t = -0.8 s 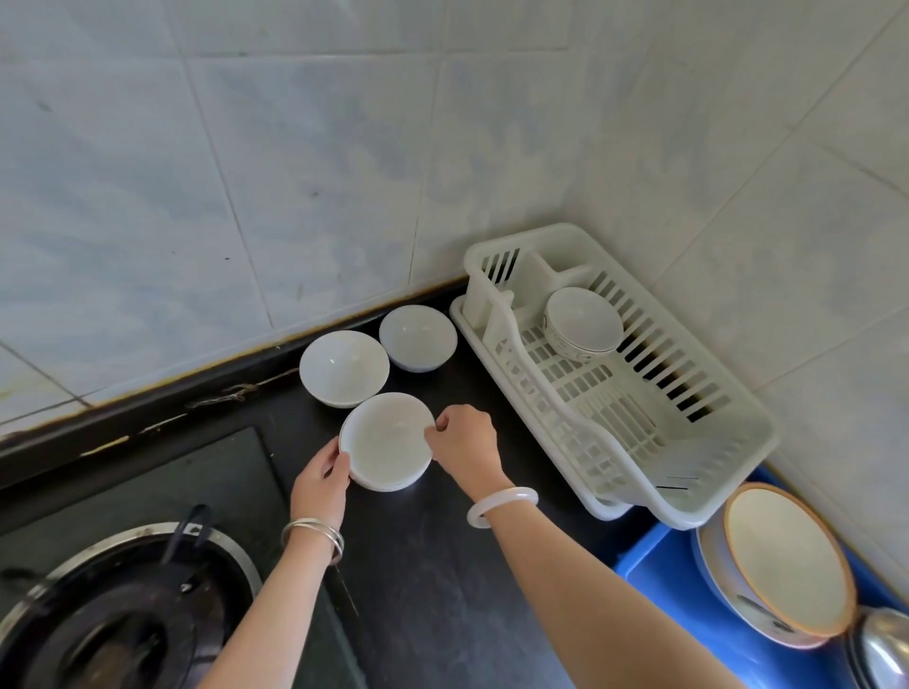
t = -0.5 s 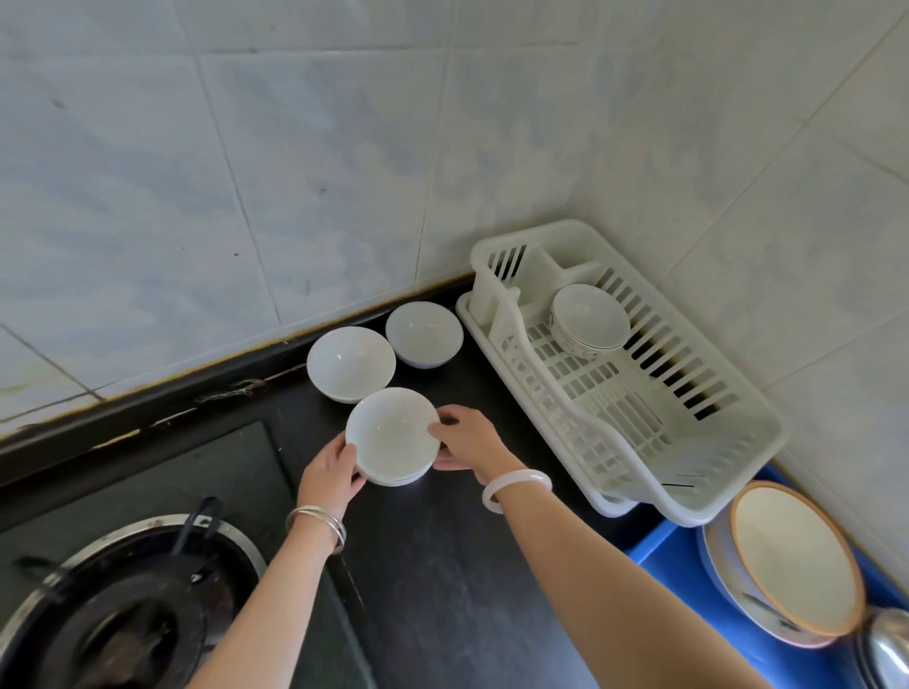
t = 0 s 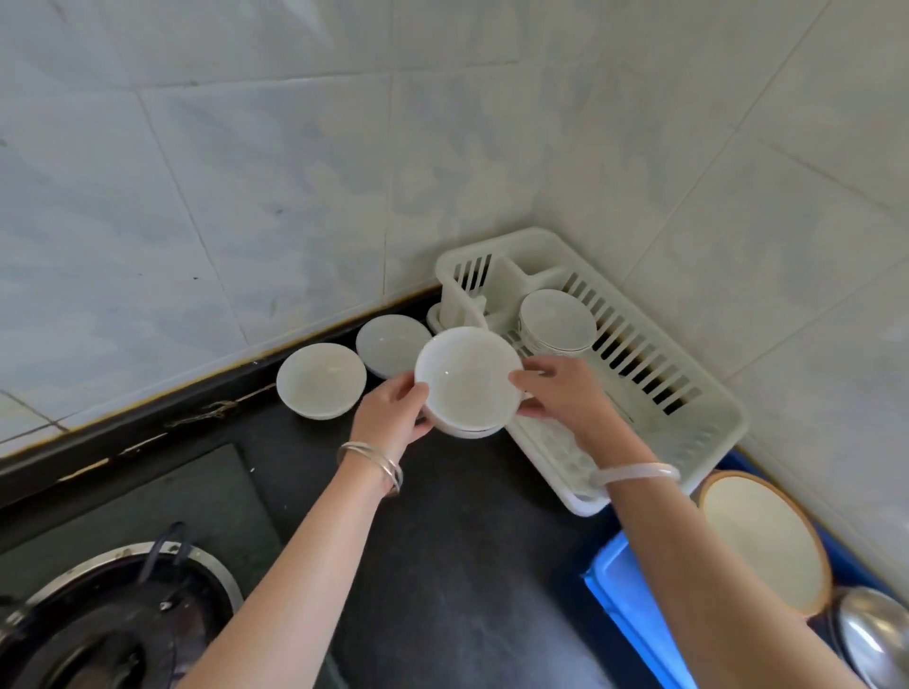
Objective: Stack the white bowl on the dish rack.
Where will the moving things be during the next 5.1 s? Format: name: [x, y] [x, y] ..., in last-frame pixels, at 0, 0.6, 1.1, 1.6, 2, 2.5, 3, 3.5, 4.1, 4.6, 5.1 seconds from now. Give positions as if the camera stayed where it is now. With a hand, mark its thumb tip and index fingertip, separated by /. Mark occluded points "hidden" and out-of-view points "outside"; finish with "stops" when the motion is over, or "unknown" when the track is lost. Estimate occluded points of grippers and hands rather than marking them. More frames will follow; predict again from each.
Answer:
stack of white bowls: [467, 381] [642, 388] [635, 401] [635, 399] [627, 400] stops
white bowl: [321, 381] [321, 381] [321, 381] [321, 381] [321, 381] [321, 381] [320, 382] [314, 394] [327, 393] [374, 379] [552, 346]
white bowl with bluish tint: [393, 345] [393, 345] [393, 345] [393, 345] [393, 345] [393, 345] [396, 349] [335, 358] [324, 373] [372, 366] [554, 334]
left hand: [426, 384]/[431, 372] [609, 393]/[607, 384] [604, 403]/[596, 395] [610, 401]/[608, 391] [580, 362]/[579, 346] [339, 391]/[321, 362] [306, 407]/[271, 381] [280, 397]/[277, 380] [289, 392]/[286, 383] [328, 372]/[325, 360] [508, 331]/[516, 319]
right hand: [508, 373]/[507, 362] [667, 355]/[663, 379] [654, 368]/[656, 398] [665, 389]/[669, 389] [633, 356]/[620, 358] [445, 373]/[441, 386] [424, 367]/[421, 368] [380, 356]/[371, 364] [364, 369]/[362, 363] [409, 378]/[407, 353] [587, 366]/[587, 340]

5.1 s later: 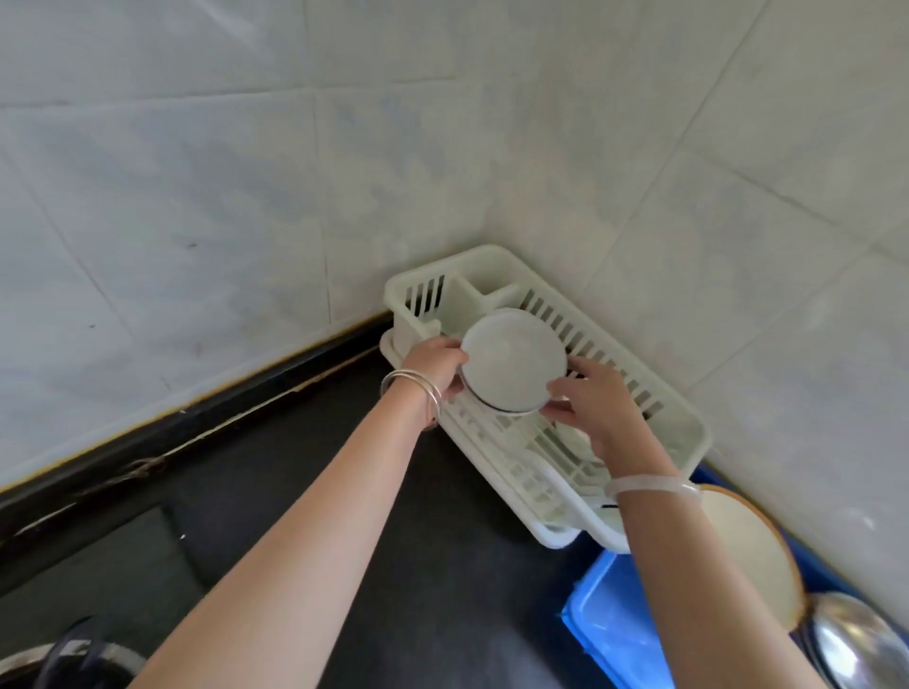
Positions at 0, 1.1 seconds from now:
white bowl: [511, 371] [518, 414]
white bowl with bluish tint: [513, 359] [521, 404]
left hand: [464, 359]/[472, 345] [500, 381]/[496, 378]
right hand: [548, 391]/[547, 362] [547, 428]/[546, 424]

